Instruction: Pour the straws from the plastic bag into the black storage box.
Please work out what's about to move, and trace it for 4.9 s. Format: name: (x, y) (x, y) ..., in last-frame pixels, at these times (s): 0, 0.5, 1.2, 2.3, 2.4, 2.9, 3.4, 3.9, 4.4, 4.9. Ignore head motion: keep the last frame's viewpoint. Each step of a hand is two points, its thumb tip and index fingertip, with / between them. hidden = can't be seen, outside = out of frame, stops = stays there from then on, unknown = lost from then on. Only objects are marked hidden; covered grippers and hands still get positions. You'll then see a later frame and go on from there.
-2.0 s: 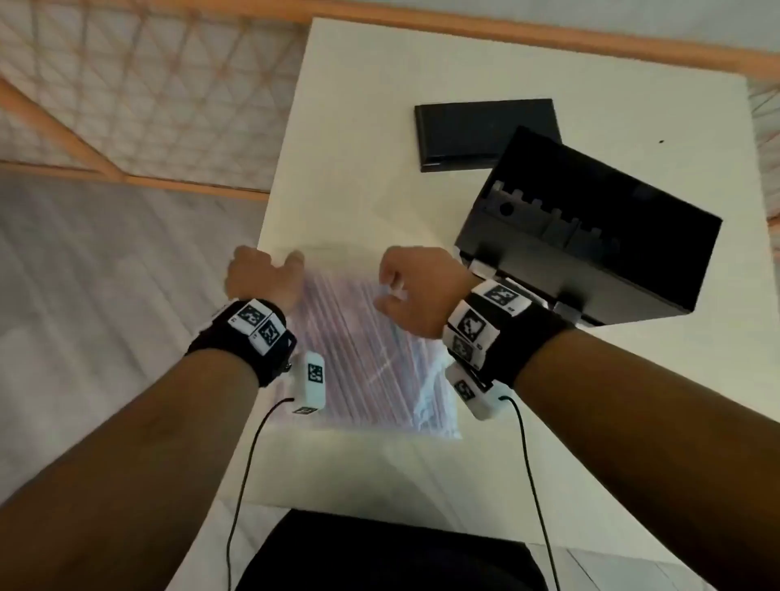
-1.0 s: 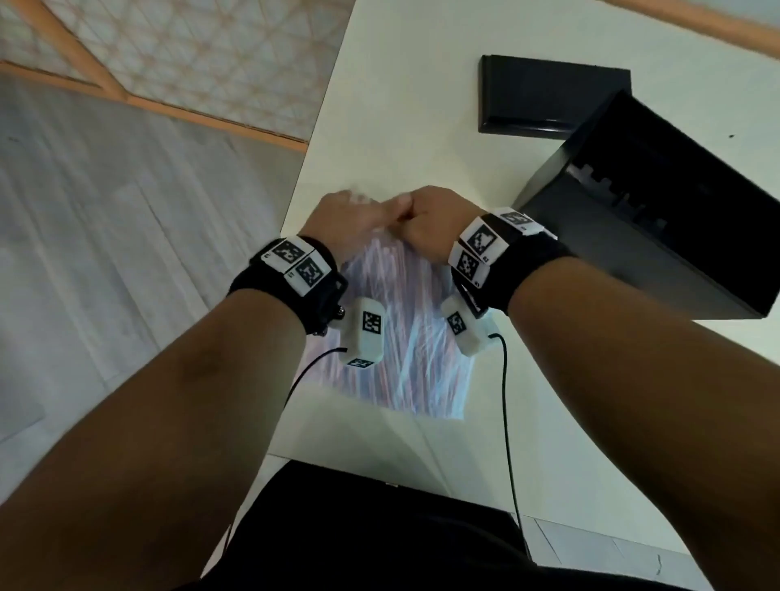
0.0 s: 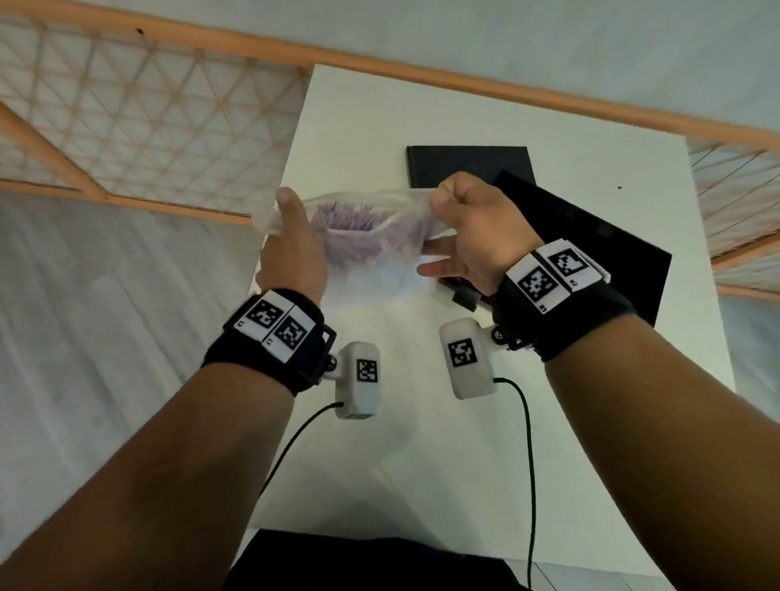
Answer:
clear plastic bag: (366, 244) (429, 171) (639, 109) (704, 143) (707, 137) (706, 138) (719, 135) (725, 128) outside outside
bunch of striped straws: (362, 238) (423, 182) (573, 110) (623, 149) (626, 148) (622, 151) (611, 168) (615, 170) (702, 199) (702, 199)
left hand: (279, 185)/(299, 227) (311, 116)/(400, 142) (564, 160)/(485, 152) (578, 233)/(548, 133) (576, 225)/(547, 130) (574, 234)/(532, 149) (578, 192)/(569, 149) (596, 193)/(583, 155) outside/(575, 3) outside
right hand: (432, 193)/(436, 211) (501, 92)/(528, 155) (619, 117)/(581, 135) (581, 211)/(623, 147) (582, 210)/(626, 150) (579, 224)/(616, 170) (583, 200)/(601, 163) (574, 190)/(579, 156) (705, 108)/(715, 78) outside

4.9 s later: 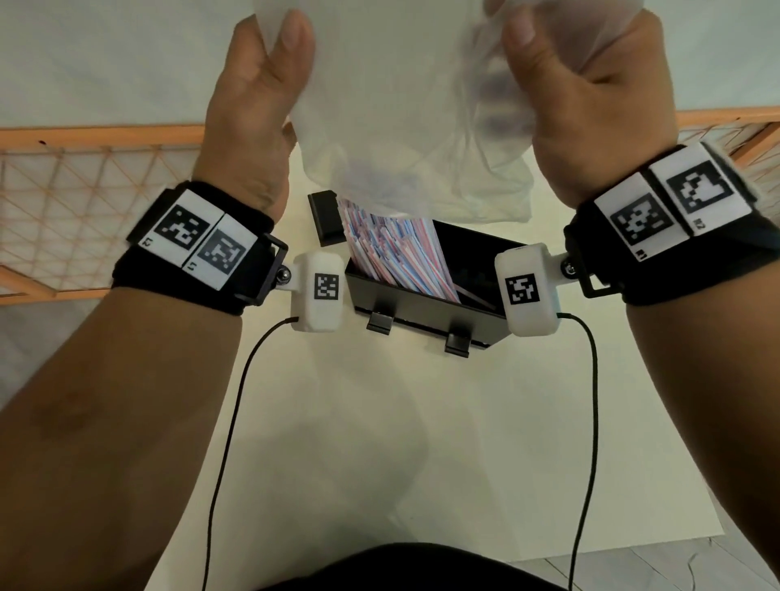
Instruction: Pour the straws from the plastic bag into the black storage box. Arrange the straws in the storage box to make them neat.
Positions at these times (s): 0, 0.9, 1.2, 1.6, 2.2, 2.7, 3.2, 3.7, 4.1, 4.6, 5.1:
clear plastic bag: (408, 85) (337, 44) (303, 130) (257, 275) (280, 311) (251, 327) (221, 366) stops
bunch of striped straws: (392, 246) (392, 246) (392, 246) (392, 246) (392, 246) (367, 298) (362, 297) (371, 293) stops
black storage box: (433, 292) (433, 292) (433, 292) (433, 292) (445, 287) (438, 321) stops
left hand: (304, 29)/(320, 34) (323, 112)/(339, 97) (313, 158)/(319, 147) (245, 280)/(226, 252) (308, 335)/(286, 315) (293, 344)/(280, 315) (320, 348)/(318, 335) (387, 343)/(362, 336) (399, 342)/(367, 335) (401, 342)/(373, 328) (383, 302)/(369, 335)
right hand: (526, 15)/(499, 21) (450, 41)/(476, 6) (341, 194)/(343, 176) (461, 298)/(475, 298) (457, 317)/(450, 306) (466, 378)/(456, 363) (448, 313)/(448, 325) (456, 342)/(457, 325) (457, 314)/(451, 315) (457, 291)/(456, 288) (421, 342)/(437, 349)

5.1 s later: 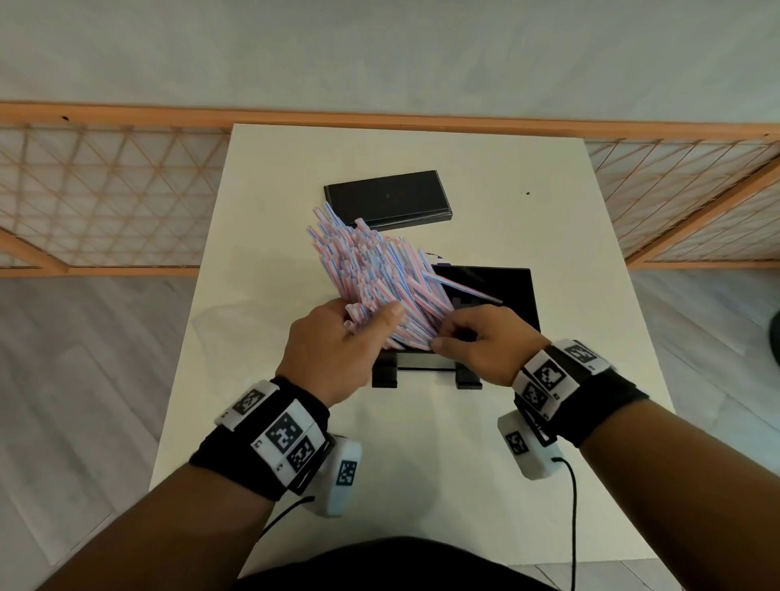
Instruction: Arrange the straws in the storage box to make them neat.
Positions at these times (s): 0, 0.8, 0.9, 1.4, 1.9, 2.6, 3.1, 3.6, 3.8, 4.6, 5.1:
bunch of striped straws: (381, 283) (394, 267) (395, 270) (396, 271) (396, 281) (387, 282) (385, 285) (391, 277) stops
left hand: (396, 298)/(380, 330) (382, 287)/(377, 299) (390, 293)/(379, 308) (408, 287)/(396, 315) (361, 299)/(325, 302) (393, 323)/(366, 322) (385, 313)/(364, 322) (390, 289)/(391, 314) (396, 296)/(385, 311) (352, 337)/(360, 333) (356, 328)/(354, 331)
right hand: (430, 340)/(445, 348) (420, 332)/(429, 335) (416, 339)/(432, 342) (399, 350)/(422, 337) (436, 336)/(470, 316) (460, 301)/(449, 289) (455, 316)/(485, 316) (423, 327)/(447, 342) (427, 329)/(444, 332) (418, 355)/(431, 357) (414, 335)/(412, 332)

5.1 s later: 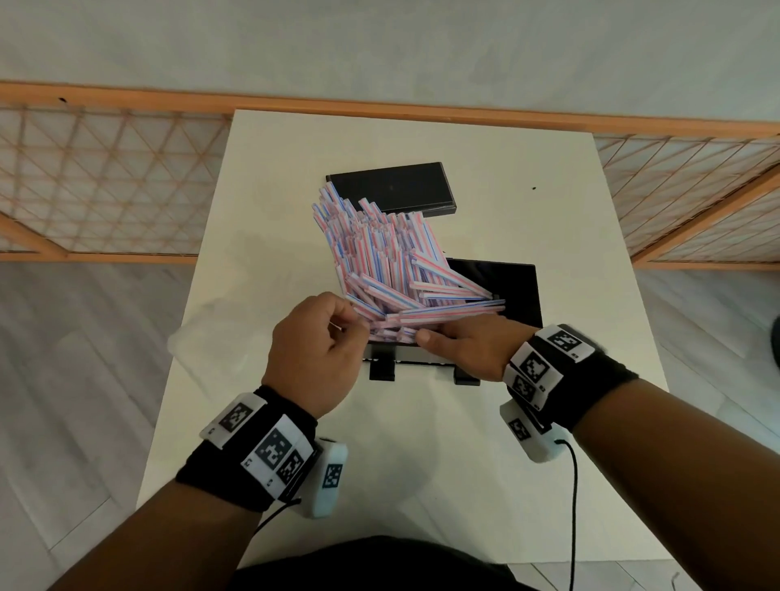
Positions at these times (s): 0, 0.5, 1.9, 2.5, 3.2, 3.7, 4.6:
left hand: (355, 322)/(353, 324) (358, 338)/(362, 334) (344, 331)/(347, 332) (360, 301)/(319, 280) (331, 265)/(337, 268) (381, 305)/(380, 307) (396, 288)/(358, 288)
right hand: (415, 330)/(412, 327) (414, 328)/(412, 321) (407, 346)/(406, 322) (408, 338)/(402, 312) (405, 352)/(401, 316) (387, 362)/(396, 328) (395, 375)/(411, 360)

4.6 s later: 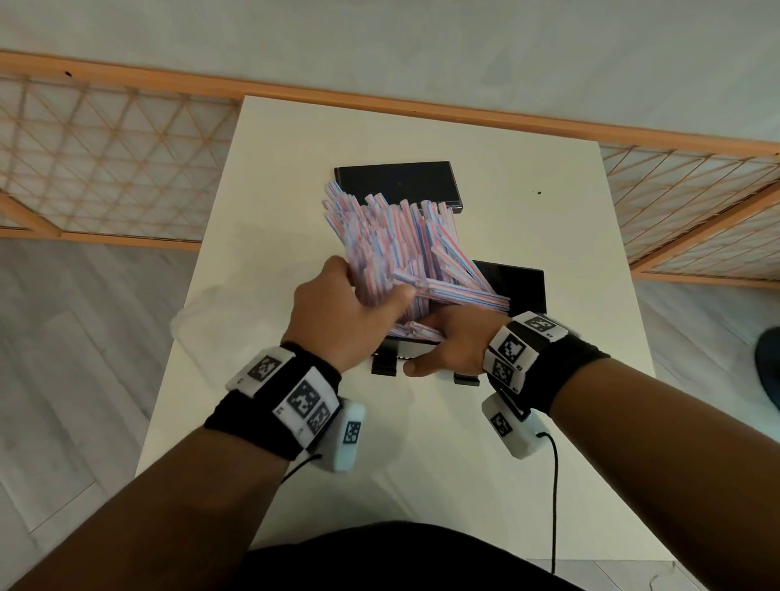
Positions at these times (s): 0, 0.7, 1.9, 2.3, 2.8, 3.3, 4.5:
bunch of striped straws: (400, 256) (392, 255) (388, 258) (384, 261) (384, 260) (383, 258) (386, 250)
left hand: (406, 282)/(367, 280) (392, 276)/(334, 272) (390, 294)/(357, 277) (405, 310)/(362, 277) (405, 314)/(370, 274) (406, 337)/(373, 279) (408, 249)/(393, 219)
right hand: (400, 368)/(415, 354) (427, 358)/(420, 317) (433, 319)/(443, 335) (455, 310)/(457, 276) (460, 309)/(462, 297) (411, 325)/(447, 308) (417, 314)/(413, 270)

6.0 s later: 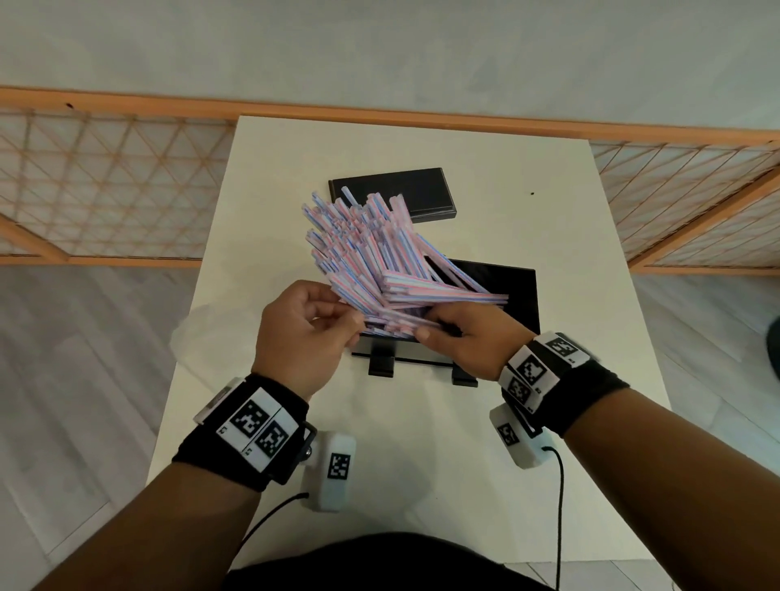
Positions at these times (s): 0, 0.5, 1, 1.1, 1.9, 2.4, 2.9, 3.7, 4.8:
left hand: (352, 316)/(338, 305) (366, 299)/(350, 317) (352, 323)/(358, 321) (359, 324)/(362, 314) (376, 325)/(364, 327) (372, 326)/(368, 333) (371, 328)/(365, 342) (373, 328)/(367, 344) (409, 308)/(403, 308)
right hand: (418, 328)/(432, 341) (401, 324)/(416, 335) (387, 329)/(388, 317) (390, 326)/(394, 311) (390, 323)/(396, 307) (422, 325)/(463, 340) (466, 328)/(466, 297) (428, 328)/(454, 332) (394, 318)/(396, 311)

